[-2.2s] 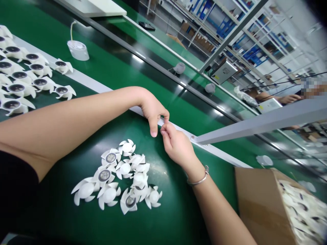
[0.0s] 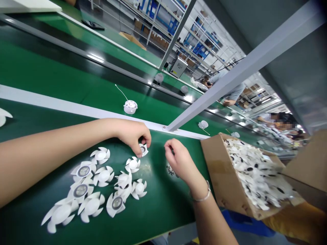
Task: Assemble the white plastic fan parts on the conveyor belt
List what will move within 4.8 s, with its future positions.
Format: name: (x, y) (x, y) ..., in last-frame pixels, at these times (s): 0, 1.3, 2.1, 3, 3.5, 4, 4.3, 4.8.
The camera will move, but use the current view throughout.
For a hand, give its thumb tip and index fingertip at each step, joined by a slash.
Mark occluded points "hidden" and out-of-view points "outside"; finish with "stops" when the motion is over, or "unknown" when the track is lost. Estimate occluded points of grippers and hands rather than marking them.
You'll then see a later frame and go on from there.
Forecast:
white round fan housing with wire: (203, 125) (203, 125) hidden (164, 135) (150, 141) (147, 144) (147, 140) (152, 144)
white plastic fan rotor: (144, 150) (147, 143) (150, 143) (151, 141) hidden hidden hidden hidden
left hand: (140, 157)/(148, 150) (144, 146)/(153, 139) (145, 147)/(151, 140) (157, 125)/(157, 124) (152, 135)/(158, 127) (147, 144)/(159, 124) (143, 142)/(156, 119) (146, 138)/(144, 126)
right hand: (168, 148)/(165, 151) (150, 147)/(150, 149) unknown

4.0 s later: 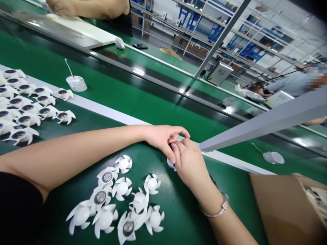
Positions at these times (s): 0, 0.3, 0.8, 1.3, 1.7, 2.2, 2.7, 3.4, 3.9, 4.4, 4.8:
white round fan housing with wire: (172, 162) (174, 157) (180, 167) (124, 106) stops
white plastic fan rotor: (152, 184) (152, 184) (152, 184) (152, 184) (157, 182) (165, 171) (172, 161) (175, 162) (168, 158) (175, 164) (172, 163)
left hand: (171, 163)/(189, 139) (168, 159)/(186, 132) (171, 155)/(171, 140) (157, 188)/(168, 169) (152, 190)/(166, 184) (177, 165)/(174, 167) (173, 174)/(179, 162) (169, 171)/(180, 163) (168, 162)/(176, 159) (170, 172)/(180, 159) (168, 173)/(182, 159)
right hand: (174, 145)/(171, 145) (176, 143)/(173, 136) (183, 162)/(187, 172) (205, 181)/(205, 190) (201, 192)/(198, 200) (201, 193)/(197, 197) (209, 191)/(211, 202) unknown

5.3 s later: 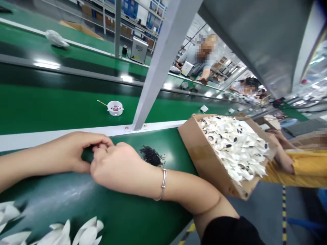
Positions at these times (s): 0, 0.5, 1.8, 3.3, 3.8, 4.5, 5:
white round fan housing with wire: (115, 108) (115, 108) (79, 155) hidden hidden hidden hidden
white plastic fan rotor: (88, 233) (88, 233) (88, 233) (88, 233) (91, 224) (94, 225) (95, 224)
left hand: (96, 163)/(112, 150) (96, 162)/(106, 151) (97, 170)/(102, 154) unknown
right hand: (103, 159)/(104, 164) (104, 177)/(107, 184) (98, 153)/(106, 140) (108, 150)/(106, 127) (146, 143)/(142, 128) (251, 147)/(246, 144) (223, 143)/(218, 132)

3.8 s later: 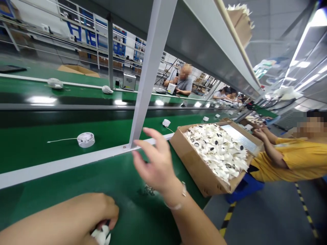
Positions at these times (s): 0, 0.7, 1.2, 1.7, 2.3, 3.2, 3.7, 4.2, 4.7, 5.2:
white round fan housing with wire: (166, 123) (166, 123) (166, 123) (166, 123) (166, 123) (166, 123) (166, 123) (166, 123) (166, 123) (78, 137)
white plastic fan rotor: (102, 235) (106, 233) (107, 232) (106, 223) (102, 208) (106, 188) (105, 187) (105, 189) (104, 189) (102, 191)
left hand: outside/(108, 234) outside/(105, 229) outside/(107, 227) outside/(107, 223) (101, 221)/(101, 209) (103, 195)/(106, 187) (109, 175)/(103, 174) (100, 200)/(105, 187) (98, 201)/(108, 186) (97, 203)/(109, 184)
right hand: (140, 154)/(136, 145) (230, 147)/(228, 146) (204, 147)/(200, 139) (205, 128)/(202, 126) (200, 134)/(196, 137) (143, 192)/(141, 194) (133, 184)/(134, 189) (109, 188)/(111, 190) (112, 196)/(105, 190) (91, 139)/(75, 138)

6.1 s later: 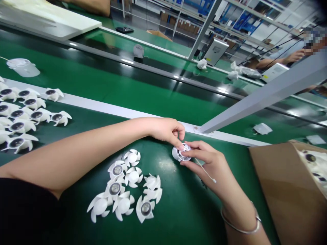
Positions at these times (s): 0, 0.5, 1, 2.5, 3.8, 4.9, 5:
white round fan housing with wire: (181, 152) (182, 158) (84, 83) stops
white round fan housing with wire: (262, 129) (262, 129) (262, 129) (262, 129) (262, 129) (195, 152) (189, 154)
white plastic fan rotor: (151, 182) (151, 182) hidden (181, 156) (177, 155) (180, 155) (180, 155)
white plastic fan rotor: (154, 194) (154, 194) (153, 197) (177, 181) stops
left hand: (183, 152)/(180, 144) (183, 153)/(176, 144) (144, 197)/(164, 197) (176, 163)/(183, 155) (175, 164)/(185, 151) (187, 140)/(192, 136) (189, 144)/(192, 137)
right hand: (184, 161)/(180, 155) (182, 162)/(179, 155) (201, 147)/(205, 132) (190, 159)/(188, 161) (205, 145)/(202, 139) (194, 159)/(195, 153) (192, 160)/(188, 156)

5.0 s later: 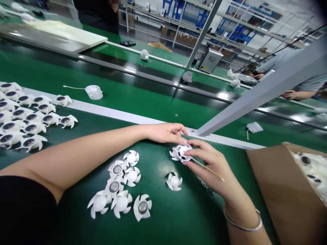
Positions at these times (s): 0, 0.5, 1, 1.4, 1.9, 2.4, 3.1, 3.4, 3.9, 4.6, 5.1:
white round fan housing with wire: (183, 152) (185, 148) (175, 149) (178, 159) (201, 85) stops
white round fan housing with wire: (254, 127) (254, 127) (254, 127) (254, 127) (254, 127) (254, 127) (254, 127) (254, 127) (254, 127) (183, 111) (180, 144)
white plastic fan rotor: (174, 181) (174, 181) (174, 181) (174, 181) (176, 179) (179, 155) (173, 146) (170, 144) (171, 144) (167, 142) (167, 142)
left hand: (185, 144)/(189, 138) (185, 141)/(186, 138) (174, 152)/(181, 142) (174, 150)/(175, 142) (182, 187)/(192, 167) (183, 157)/(184, 159) (172, 155)/(182, 141) (171, 154)/(183, 136) (170, 153)/(183, 135) (175, 120)/(175, 115) (177, 127)/(176, 124)
right hand: (188, 160)/(184, 156) (188, 158)/(189, 153) (180, 159)/(176, 153) (178, 164)/(176, 160) (228, 165)/(225, 160) (209, 164)/(206, 164) (182, 151)/(180, 153) (175, 147)/(175, 150) (173, 152)/(170, 150) (186, 113)/(181, 107) (177, 150)/(180, 143)

